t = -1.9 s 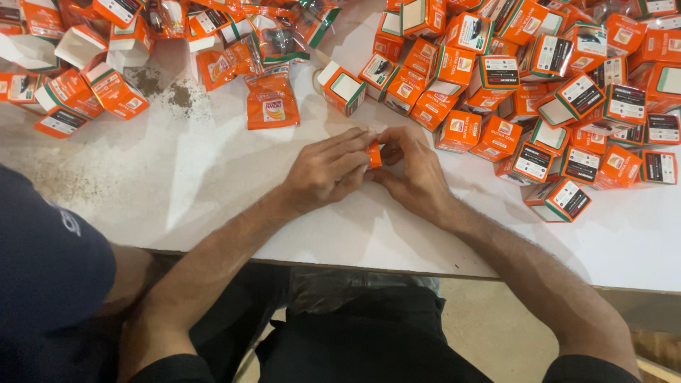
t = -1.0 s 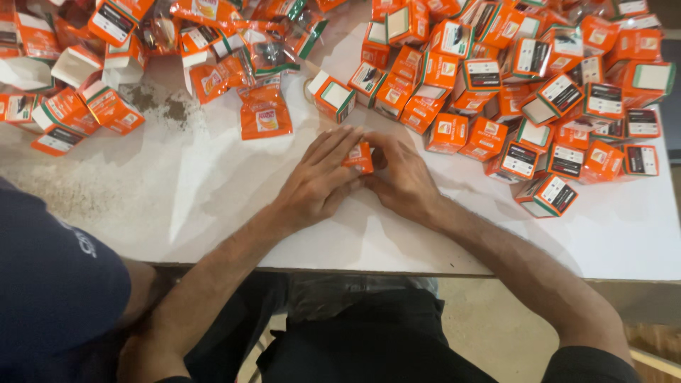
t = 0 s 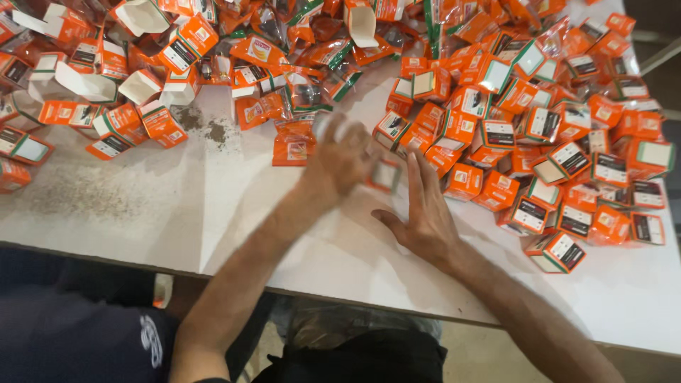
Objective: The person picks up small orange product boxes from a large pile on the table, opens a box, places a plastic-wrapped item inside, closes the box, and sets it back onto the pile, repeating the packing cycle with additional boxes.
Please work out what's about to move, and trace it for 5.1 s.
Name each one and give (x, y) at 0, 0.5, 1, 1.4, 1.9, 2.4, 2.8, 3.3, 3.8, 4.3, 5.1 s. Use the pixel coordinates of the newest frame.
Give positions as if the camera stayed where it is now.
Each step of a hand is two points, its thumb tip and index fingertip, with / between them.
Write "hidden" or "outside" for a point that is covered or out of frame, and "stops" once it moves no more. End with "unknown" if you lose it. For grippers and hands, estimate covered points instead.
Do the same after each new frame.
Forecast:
orange product box: (381, 173) (373, 194) (389, 187) (397, 198) (394, 192) (380, 183) (378, 187) (382, 191) (381, 190) (382, 191) (494, 139)
orange plastic-wrapped item: (294, 144) (312, 153) (369, 189) (395, 189) (395, 191) (382, 186) (377, 186) hidden hidden hidden hidden
left hand: (366, 161)/(379, 148) (320, 175)/(322, 125) (365, 192)/(371, 170) (390, 197)/(392, 182) (385, 200)/(394, 177) (378, 186)/(374, 168) (368, 184)/(378, 179) (373, 190)/(385, 172) (376, 206)/(377, 192) (372, 215)/(372, 189) (262, 76)/(264, 65)
right hand: (378, 210)/(409, 159) (367, 215)/(378, 179) (381, 207)/(392, 179) (386, 204)/(395, 179) (387, 211)/(395, 178) (381, 210)/(397, 175) (381, 209)/(388, 179) (381, 212)/(393, 186) (380, 210)/(402, 184) (390, 206)/(388, 173) (403, 181)/(416, 151)

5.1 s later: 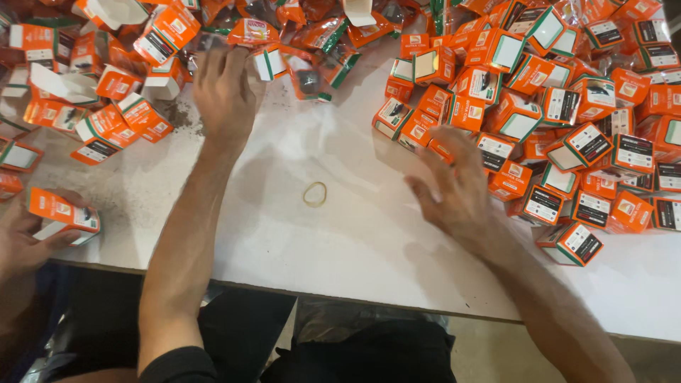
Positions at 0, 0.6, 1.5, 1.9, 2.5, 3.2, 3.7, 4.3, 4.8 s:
orange product box: hidden (382, 182) (383, 183) (384, 182) (375, 183) (377, 191) (383, 187) (390, 186) (504, 142)
orange plastic-wrapped item: (308, 79) (338, 122) (380, 181) (385, 185) (372, 182) hidden hidden hidden hidden
orange product box: (360, 11) (360, 11) (360, 11) (360, 11) (360, 11) (360, 11) hidden hidden outside
left hand: (248, 69)/(249, 57) (333, 139)/(347, 97) (377, 194)/(380, 178) (378, 181)/(369, 164) (364, 179)/(380, 173) (375, 211)/(386, 187) (374, 206)/(383, 193) (372, 230)/(379, 207) (361, 9)/outside
right hand: (407, 178)/(420, 147) (378, 205)/(393, 164) (380, 208)/(386, 174) (377, 212)/(390, 178) (381, 210)/(384, 172) (386, 210)/(406, 178) (383, 210)/(402, 178) (393, 206)/(391, 190) (416, 170)/(428, 148)

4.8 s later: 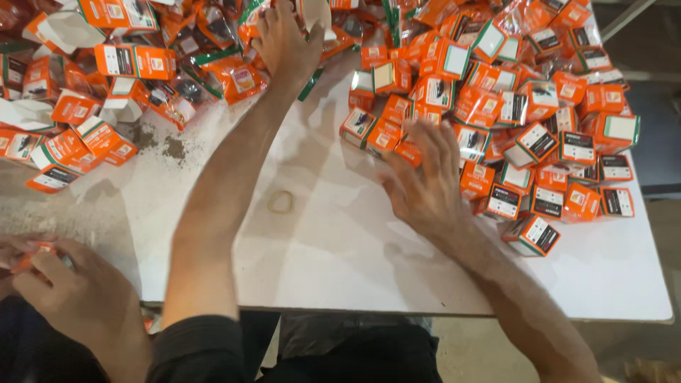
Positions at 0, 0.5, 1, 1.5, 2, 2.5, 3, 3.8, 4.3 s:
orange product box: (314, 14) (376, 179) (348, 188) (355, 191) (354, 196) (350, 188) (349, 189) (350, 205) (356, 202)
orange plastic-wrapped item: (308, 83) (308, 83) (317, 110) (334, 180) (353, 194) (351, 191) (348, 192) hidden hidden
left hand: (320, 26)/(299, 5) (366, 156)/(369, 146) (301, 114)/(323, 92) (336, 190)/(318, 181) (346, 199)/(349, 182) (344, 187)/(351, 179) (337, 182)/(353, 183) (349, 218)/(358, 196) (351, 226)/(351, 211)
right hand: (383, 175)/(391, 153) (364, 196)/(390, 138) (351, 213)/(355, 167) (349, 216)/(359, 181) (348, 217)/(354, 177) (347, 217)/(363, 173) (353, 214)/(355, 181) (361, 215)/(376, 185) (353, 215)/(370, 187)

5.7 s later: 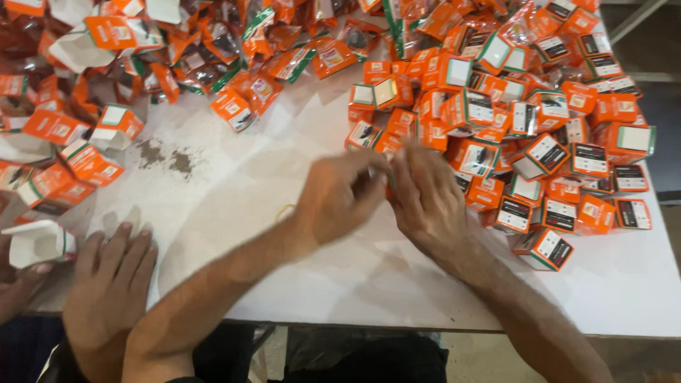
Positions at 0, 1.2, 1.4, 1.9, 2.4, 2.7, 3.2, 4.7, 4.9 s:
orange product box: (385, 181) (358, 197) (367, 203) (362, 193) (362, 199) (362, 194) (362, 200) (357, 211) (359, 212)
orange plastic-wrapped item: (260, 91) (314, 131) (349, 221) (355, 211) (363, 222) (358, 208) (361, 211) hidden hidden
left hand: (382, 176)/(383, 165) (302, 152)/(304, 111) (345, 219)/(338, 215) (369, 224)/(361, 196) (362, 212)/(360, 199) (366, 200)/(361, 193) (365, 203)/(362, 184) (349, 229)/(359, 210) (352, 228)/(355, 211)
right hand: (391, 191)/(409, 154) (356, 227)/(371, 190) (360, 227)/(374, 193) (359, 228)/(369, 189) (356, 235)/(367, 196) (357, 233)/(368, 191) (356, 232)/(371, 189) (364, 231)/(372, 212) (362, 230)/(375, 211)

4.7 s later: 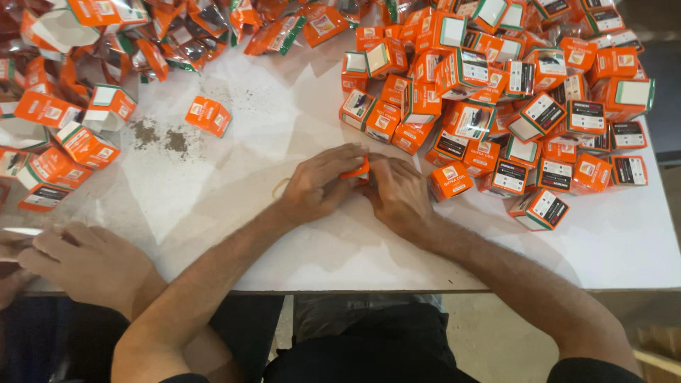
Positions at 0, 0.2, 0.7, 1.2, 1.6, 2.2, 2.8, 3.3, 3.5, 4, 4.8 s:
orange product box: (358, 169) (359, 170) (361, 171) (353, 166) (379, 69) hidden hidden hidden hidden hidden hidden
orange product box: (209, 116) (209, 116) (209, 116) (209, 116) (240, 119) (354, 123) (375, 112) stops
orange product box: hidden hidden hidden hidden hidden hidden hidden hidden outside (351, 137) (353, 156)
orange product box: (355, 70) (355, 70) (355, 70) (355, 70) (355, 70) (355, 70) (355, 70) (355, 70) (355, 70) (355, 70) (342, 82)
left hand: (350, 185)/(360, 165) (354, 185)/(356, 167) (352, 193)/(356, 178) (322, 174)/(315, 148) (256, 128)/(230, 91) (378, 155)/(343, 81) (350, 84)/(325, 52) outside outside (333, 24)/outside (334, 76)/(331, 50)
right hand: (365, 190)/(372, 169) (363, 189)/(376, 168) (359, 188)/(374, 169) (366, 177)/(356, 158) (337, 196)/(328, 172) (394, 123)/(413, 71) (355, 187)/(358, 156) (340, 196)/(327, 152) (351, 158)/(384, 104) (349, 165)/(362, 126) (351, 181)/(359, 139)

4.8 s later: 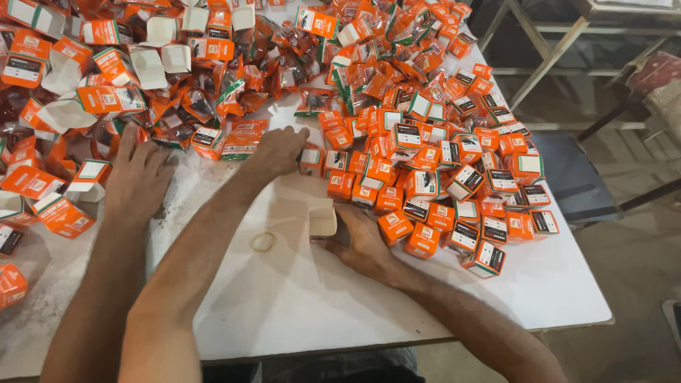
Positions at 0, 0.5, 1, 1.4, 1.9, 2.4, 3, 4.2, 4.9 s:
orange plastic-wrapped item: hidden (326, 231) (322, 228) (314, 218) (316, 221) hidden hidden hidden hidden
orange product box: (311, 160) (304, 175) stops
orange product box: (208, 140) (208, 140) (208, 140) (208, 140) (208, 140) (208, 140) (208, 140) (323, 151) hidden
left hand: (303, 154)/(301, 135) (326, 231)/(321, 221) (323, 236)/(325, 217) (316, 220)/(307, 198) (306, 214)/(316, 213) (319, 243)/(321, 221) (319, 248)/(317, 231) (336, 167)/(317, 141) (313, 138)/(307, 122)
right hand: (320, 243)/(327, 205) (328, 240)/(328, 208) (321, 244)/(328, 207) (320, 243)/(329, 204) (322, 242)/(322, 214) (328, 242)/(341, 216) (323, 245)/(325, 211) (324, 232)/(329, 209) (339, 228)/(341, 190)

